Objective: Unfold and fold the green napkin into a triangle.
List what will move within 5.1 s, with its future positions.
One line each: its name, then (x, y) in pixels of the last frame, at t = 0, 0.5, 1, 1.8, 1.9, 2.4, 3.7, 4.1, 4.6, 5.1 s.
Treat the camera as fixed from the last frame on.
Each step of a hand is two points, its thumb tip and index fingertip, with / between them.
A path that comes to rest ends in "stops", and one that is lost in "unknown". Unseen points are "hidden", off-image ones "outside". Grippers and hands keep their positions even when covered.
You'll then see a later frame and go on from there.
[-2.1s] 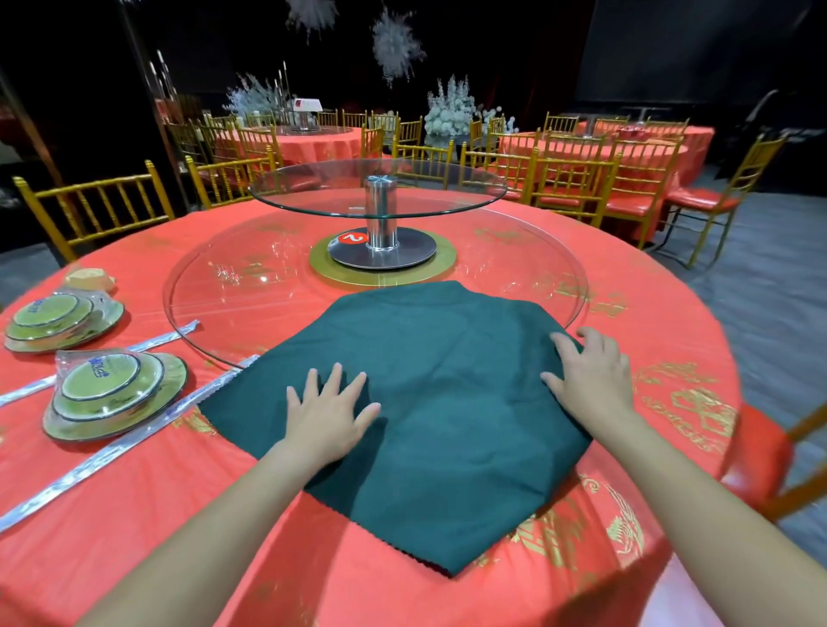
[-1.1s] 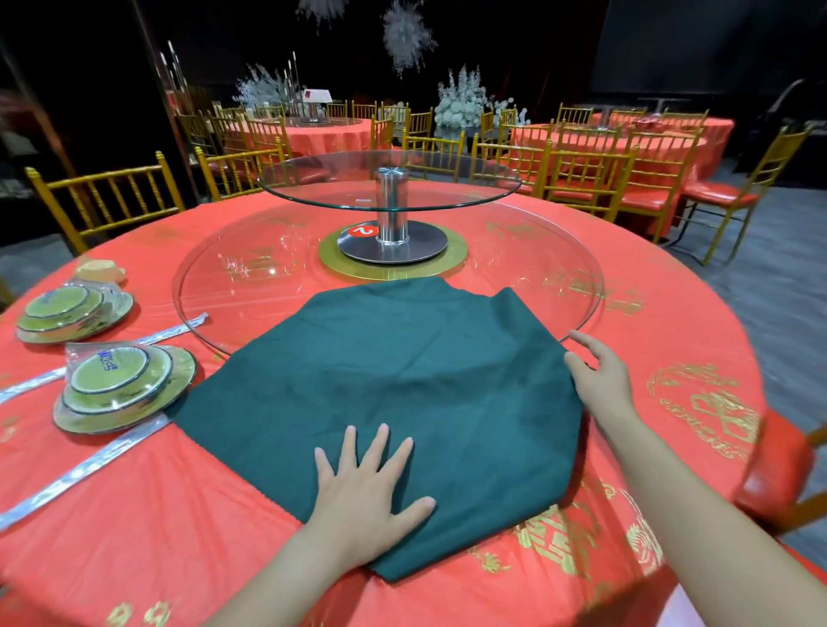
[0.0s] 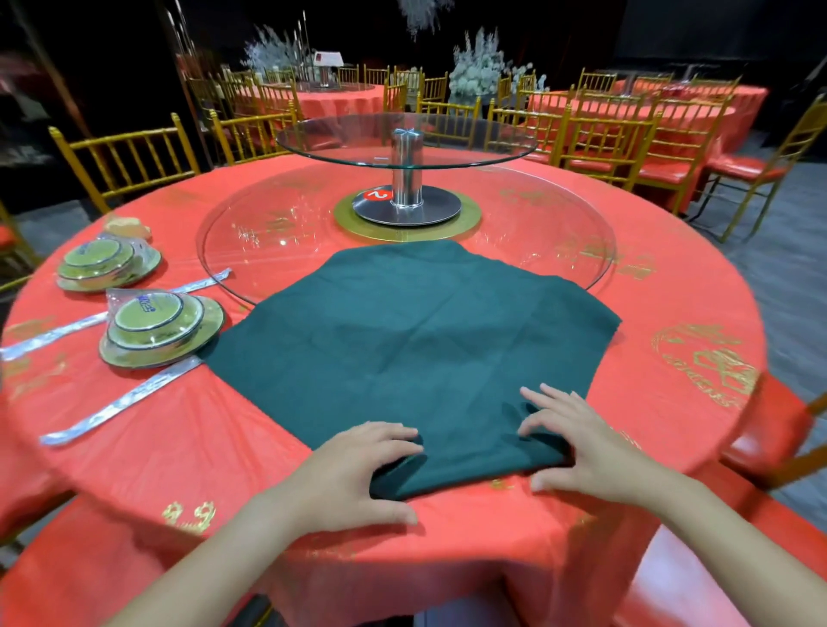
dark green cloth napkin: (420, 356) (421, 357) (425, 353) (442, 376) (456, 386) (434, 372) (408, 338) (406, 344) (401, 337) (415, 328)
left hand: (422, 510)/(425, 445) (411, 404)/(376, 446) (431, 433)/(420, 398) (458, 418)/(447, 400) (431, 361)/(418, 339) (381, 272)/(356, 267) (344, 325)/(338, 301) (347, 334)/(339, 300) (342, 327)/(335, 293) (389, 436)/(382, 402)
right hand: (521, 471)/(516, 434) (568, 358)/(561, 368) (569, 362)/(582, 344) (516, 412)/(538, 417) (515, 390)/(534, 396) (473, 316)/(481, 321) (419, 246)/(423, 253) (417, 254)/(425, 262) (415, 249)/(428, 247) (492, 376)/(497, 351)

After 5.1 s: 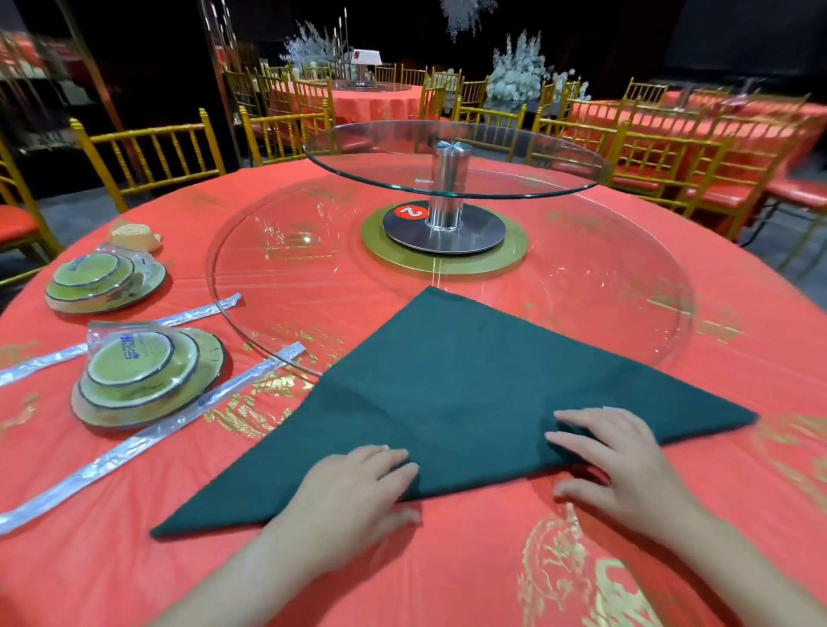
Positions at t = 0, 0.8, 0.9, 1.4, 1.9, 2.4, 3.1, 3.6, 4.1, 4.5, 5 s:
dark green cloth napkin: (452, 401) (478, 450) (487, 463) (493, 476) (490, 450) (486, 464) (487, 461) (487, 459) (488, 461) (486, 457) (486, 446)
left hand: (413, 552)/(406, 498) (379, 555)/(384, 547) (386, 573)/(388, 563) (403, 609)/(389, 574) (477, 519)/(460, 462) (366, 495)/(351, 447) (435, 517)/(418, 462) (337, 491)/(319, 439) (267, 461)/(240, 430) (376, 500)/(336, 450) (494, 508)/(457, 459)
right hand: (551, 480)/(554, 438) (585, 525)/(573, 519) (604, 542)/(587, 533) (595, 587)/(565, 520) (507, 507)/(527, 456) (602, 504)/(625, 461) (551, 494)/(560, 445) (651, 491)/(653, 448) (748, 484)/(760, 454) (644, 462)/(675, 432) (495, 485)/(517, 434)

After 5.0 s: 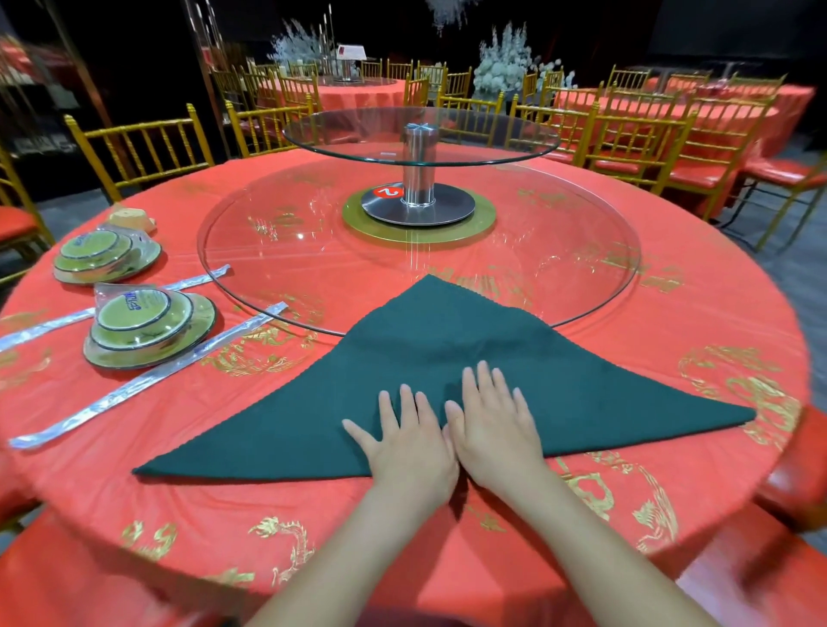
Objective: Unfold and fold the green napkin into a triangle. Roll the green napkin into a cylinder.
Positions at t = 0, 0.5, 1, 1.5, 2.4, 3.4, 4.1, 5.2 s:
dark green cloth napkin: (442, 372) (441, 386) (445, 390) (443, 389) (444, 389) (441, 391) stops
left hand: (447, 420)/(418, 387) (326, 408)/(312, 377) (252, 397)/(223, 374) (381, 487)/(376, 476) (320, 436)/(333, 428) (325, 455)/(316, 465) (326, 458)/(308, 456) (332, 456)/(319, 457)
right hand: (447, 402)/(469, 363) (561, 400)/(576, 373) (666, 393)/(690, 376) (536, 452)/(531, 440) (563, 432)/(560, 433) (563, 431)/(567, 444) (555, 454)/(572, 447) (561, 442)/(566, 439)

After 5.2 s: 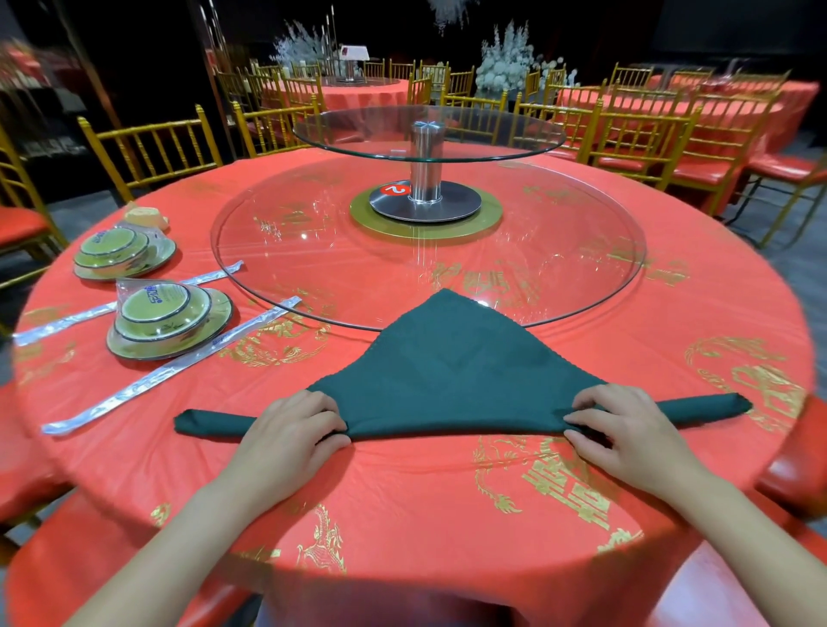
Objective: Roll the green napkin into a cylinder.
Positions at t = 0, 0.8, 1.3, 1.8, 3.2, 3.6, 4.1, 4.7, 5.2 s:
dark green cloth napkin: (455, 385) (456, 388) (458, 394) (459, 394) (462, 396) (461, 401) (467, 409) (464, 402) (475, 398)
left hand: (350, 441)/(337, 443) (351, 445)/(342, 434) (359, 411)/(351, 399) (397, 438)/(388, 422) (399, 402)/(398, 394) (404, 423)/(401, 416) (400, 431)/(413, 416) (409, 411)/(422, 394) (401, 447)/(425, 419)
right hand: (571, 428)/(575, 426) (556, 440)/(567, 428) (559, 427)/(567, 427) (517, 446)/(531, 430) (533, 420)/(531, 417) (533, 434)/(536, 430) (532, 423)/(528, 412) (530, 416)/(524, 402) (553, 400)/(538, 395)

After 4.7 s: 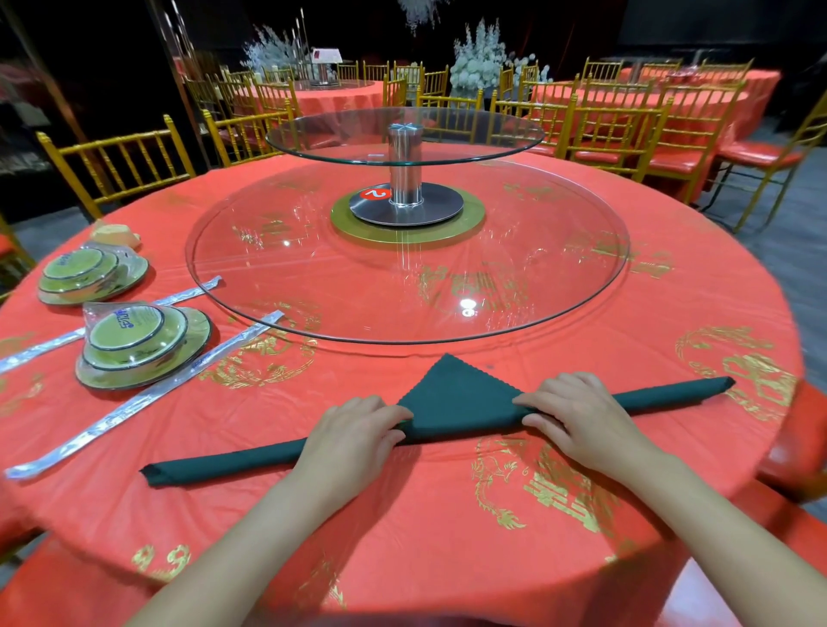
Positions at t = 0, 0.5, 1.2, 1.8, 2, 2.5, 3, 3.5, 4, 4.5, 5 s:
dark green cloth napkin: (459, 411) (469, 407) (529, 383) (511, 385) (498, 392) (476, 394) (469, 393) (480, 394) (480, 397) stops
left hand: (402, 425)/(415, 406) (396, 463)/(419, 432) (449, 448)/(460, 437) (376, 438)/(410, 443) (373, 442)/(411, 443) (377, 484)/(409, 465) (368, 444)/(395, 481) (379, 497)/(406, 463) (376, 487)/(379, 492) (369, 481)/(380, 474) (371, 485)/(393, 481)
right hand: (527, 421)/(520, 407) (549, 404)/(533, 399) (610, 381)/(597, 368) (501, 448)/(494, 409) (359, 501)/(367, 480) (339, 509)/(350, 524) (348, 514)/(359, 549) (327, 540)/(357, 518) (350, 513)/(360, 536) (354, 506)/(376, 515) (372, 507)/(389, 535)

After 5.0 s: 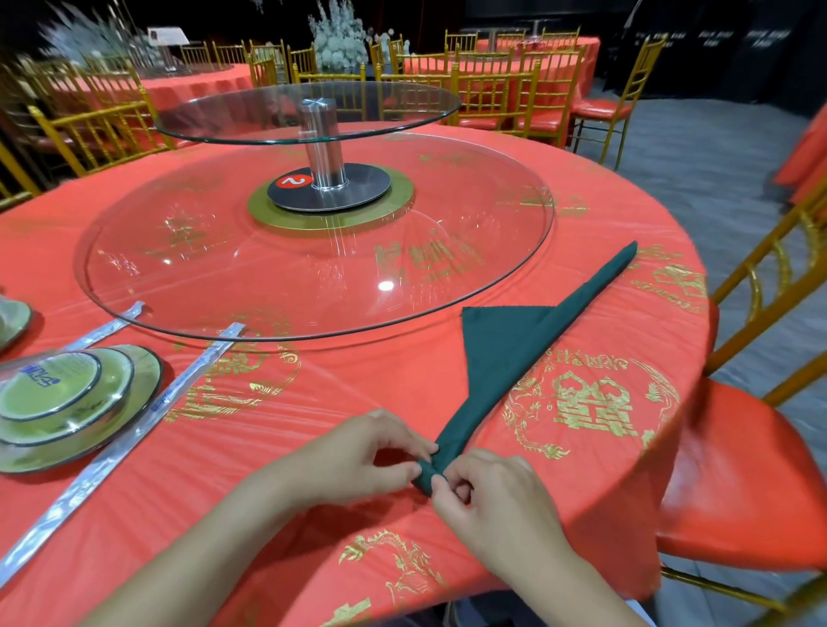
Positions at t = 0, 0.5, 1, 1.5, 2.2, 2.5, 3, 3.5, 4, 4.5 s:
dark green cloth napkin: (507, 349) (507, 347) (511, 347) (511, 350) (514, 361) (516, 360) (518, 358) (528, 374) (537, 384) (554, 372)
left hand: (417, 467)/(436, 456) (425, 454)/(435, 449) (430, 439)/(444, 425) (449, 457)/(459, 437) (480, 428)/(476, 418) (476, 441)/(490, 414) (489, 411)/(485, 413) (498, 450)/(513, 418) (532, 463)/(533, 441) (552, 430)/(544, 406)
right hand: (430, 486)/(455, 505) (428, 501)/(444, 478) (442, 463)/(452, 448) (460, 469)/(470, 463) (482, 484)/(493, 448) (489, 452)/(498, 437) (497, 455)/(509, 414) (523, 463)/(523, 441) (552, 477)/(552, 433) (552, 442)/(556, 426)

